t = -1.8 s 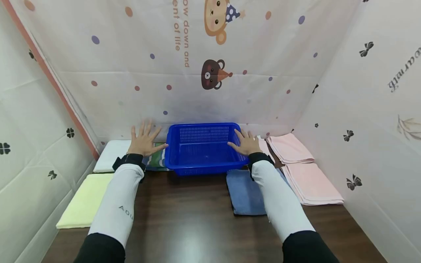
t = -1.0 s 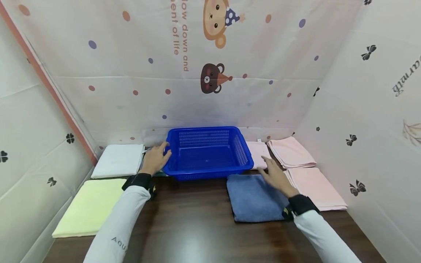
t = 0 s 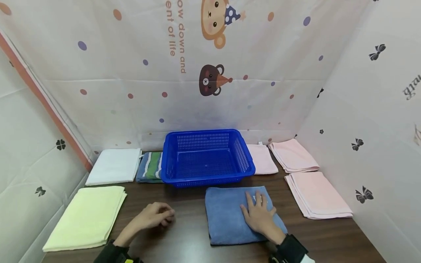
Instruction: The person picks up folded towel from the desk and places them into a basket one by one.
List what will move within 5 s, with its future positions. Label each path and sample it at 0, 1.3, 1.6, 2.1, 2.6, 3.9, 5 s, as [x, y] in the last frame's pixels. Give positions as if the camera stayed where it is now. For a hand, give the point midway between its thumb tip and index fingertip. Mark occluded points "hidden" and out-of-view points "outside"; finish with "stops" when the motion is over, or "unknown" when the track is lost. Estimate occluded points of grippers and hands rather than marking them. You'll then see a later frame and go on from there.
blue folded towel: [241, 215] [207, 216] [206, 219] [203, 193] [200, 147] [200, 162] [200, 162]
left hand: [173, 215] [179, 216] [179, 216] [168, 186] [175, 147] [171, 140] [168, 150]
right hand: [246, 201] [236, 201] [233, 213] [235, 183] [223, 146] [239, 147] unknown

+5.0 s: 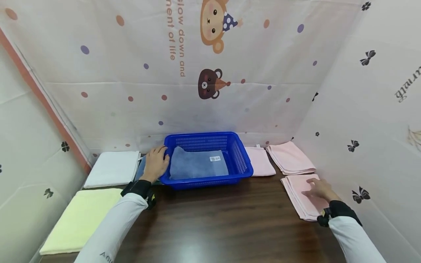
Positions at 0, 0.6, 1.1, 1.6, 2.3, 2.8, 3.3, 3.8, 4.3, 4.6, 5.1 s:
pink folded towel: hidden [309, 197] [303, 200] [297, 204] [283, 211] [265, 214] [246, 215] [221, 216] [207, 218] stops
left hand: [167, 152] [167, 152] [167, 152] [167, 152] [167, 152] [167, 152] [167, 152] [168, 152] [168, 153] [166, 151] [158, 217]

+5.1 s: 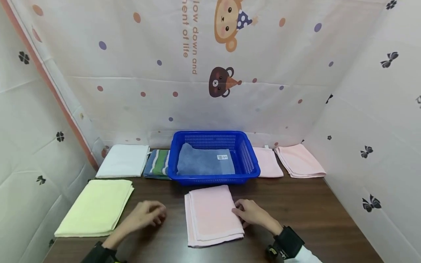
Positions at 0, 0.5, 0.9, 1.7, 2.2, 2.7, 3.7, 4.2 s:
pink folded towel: [212, 216] [211, 215] [212, 215] [208, 215] [211, 199] [218, 148] [220, 161] [219, 161]
left hand: [165, 211] [187, 214] [196, 214] [192, 216] [192, 199] [201, 149] [207, 158] [205, 163]
right hand: [235, 212] [232, 216] [232, 217] [228, 213] [236, 195] [241, 145] [238, 158] [236, 164]

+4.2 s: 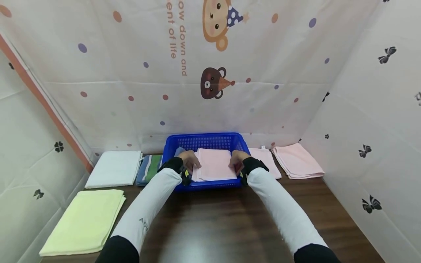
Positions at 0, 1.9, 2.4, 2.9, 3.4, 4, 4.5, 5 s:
pink folded towel: [214, 164] [221, 175] stops
pink folded towel with tag: [264, 160] [263, 165] [262, 168] [268, 190] [272, 218] [238, 231] [212, 230] [211, 227]
left hand: [200, 167] [169, 163] [170, 165] [170, 164] [169, 165] [169, 164] [170, 164] [162, 190]
right hand: [232, 167] [260, 167] [262, 174] [274, 196] [275, 224] [241, 236] [216, 235] [236, 225]

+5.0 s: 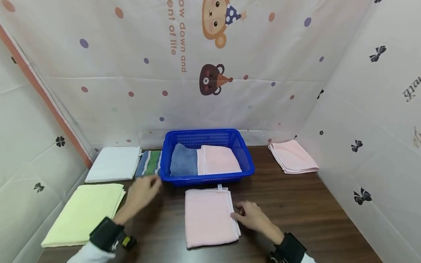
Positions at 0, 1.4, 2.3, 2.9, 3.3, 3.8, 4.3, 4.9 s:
pink folded towel with tag: [210, 217] [199, 189] [190, 160] stops
pink folded towel: [293, 156] [293, 156] [293, 156] [293, 156] [293, 156] [293, 157] [294, 159] [298, 175]
left hand: [161, 183] [179, 184] [175, 155] [170, 160] [167, 156] stops
right hand: [233, 216] [222, 182] [206, 161] [225, 150] [275, 134] [289, 160] [288, 167] [288, 185]

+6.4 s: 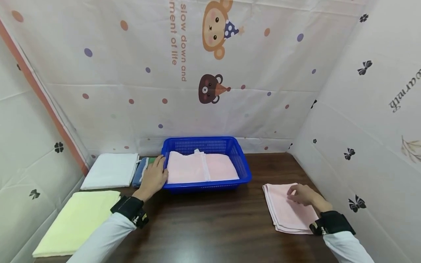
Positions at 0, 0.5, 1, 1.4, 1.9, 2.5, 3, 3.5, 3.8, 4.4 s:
pink folded towel: [289, 207] [287, 212] [267, 221] [247, 227] [214, 226] [206, 223] stops
left hand: [165, 164] [165, 164] [165, 163] [165, 163] [165, 162] [171, 207] [185, 236] [185, 238] [183, 241] [184, 227]
right hand: [291, 201] [286, 211] [264, 221] [241, 223] [212, 223] [221, 209] [222, 207] [225, 223] [226, 224] [224, 219]

